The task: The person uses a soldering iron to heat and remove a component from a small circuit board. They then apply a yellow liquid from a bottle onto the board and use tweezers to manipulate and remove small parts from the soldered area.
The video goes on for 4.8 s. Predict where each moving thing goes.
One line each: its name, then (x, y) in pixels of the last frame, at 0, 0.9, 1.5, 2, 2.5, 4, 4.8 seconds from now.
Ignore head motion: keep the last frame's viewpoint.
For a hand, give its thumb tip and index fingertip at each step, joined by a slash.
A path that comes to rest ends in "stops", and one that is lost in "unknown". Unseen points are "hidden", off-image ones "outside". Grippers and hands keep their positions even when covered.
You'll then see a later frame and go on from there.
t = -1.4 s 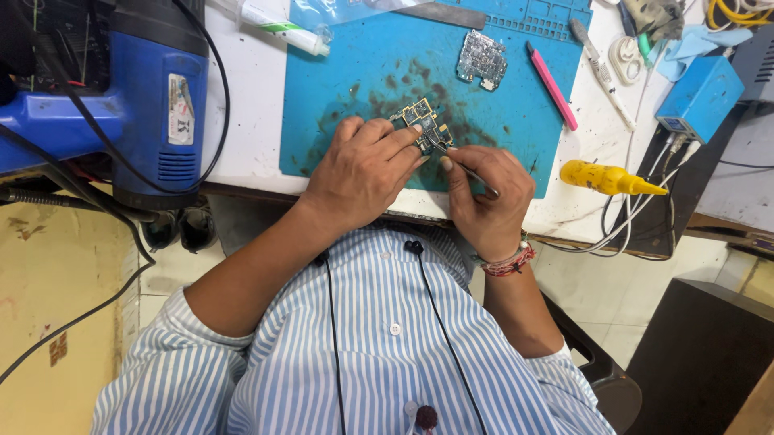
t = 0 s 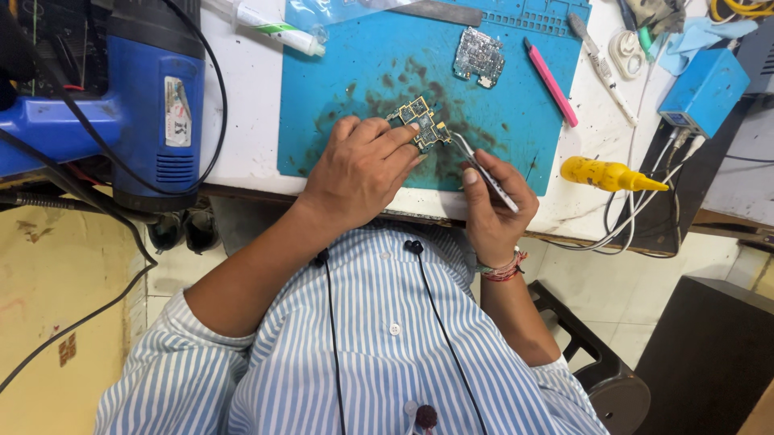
metal tweezers: (485, 174) (477, 170) (470, 178) (463, 179) (464, 180) (456, 181) (454, 181)
right hand: (472, 170)/(478, 155) (462, 160)/(468, 149) (457, 167)/(462, 159) (450, 167)/(456, 159) (448, 168)/(454, 162) (446, 172)/(447, 162) (446, 176)/(445, 161)

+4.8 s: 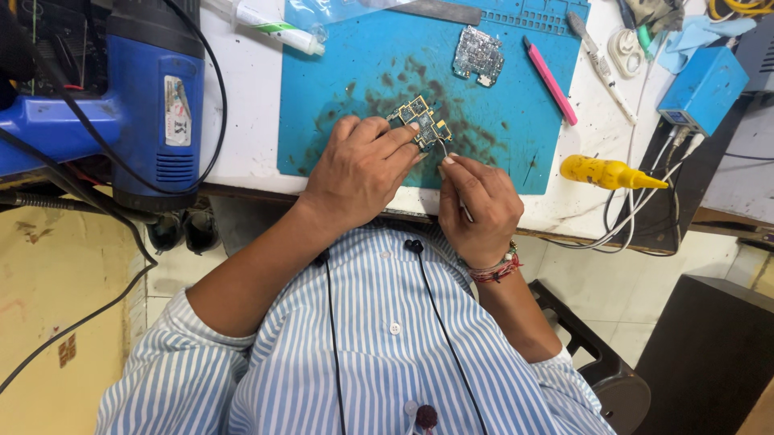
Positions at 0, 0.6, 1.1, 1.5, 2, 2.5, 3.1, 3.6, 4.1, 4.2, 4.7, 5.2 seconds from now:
metal tweezers: (456, 181) (453, 183) (456, 180) (453, 178) (452, 177) (464, 178) (482, 149) (465, 160) (454, 167) stops
left hand: (418, 162)/(412, 150) (417, 163)/(411, 151) (417, 164)/(412, 150) (417, 162)/(414, 146) (416, 162)/(412, 149) (416, 164)/(412, 150) (397, 161)/(393, 151) (397, 141)/(396, 131) (409, 166)/(409, 150) stops
right hand: (447, 176)/(447, 161) (444, 176)/(444, 161) (446, 171)/(447, 158) (445, 167)/(444, 153) (445, 166)/(445, 150) (453, 166)/(457, 154) (464, 144)/(469, 130) (451, 159)/(456, 144) (442, 160)/(446, 152) stops

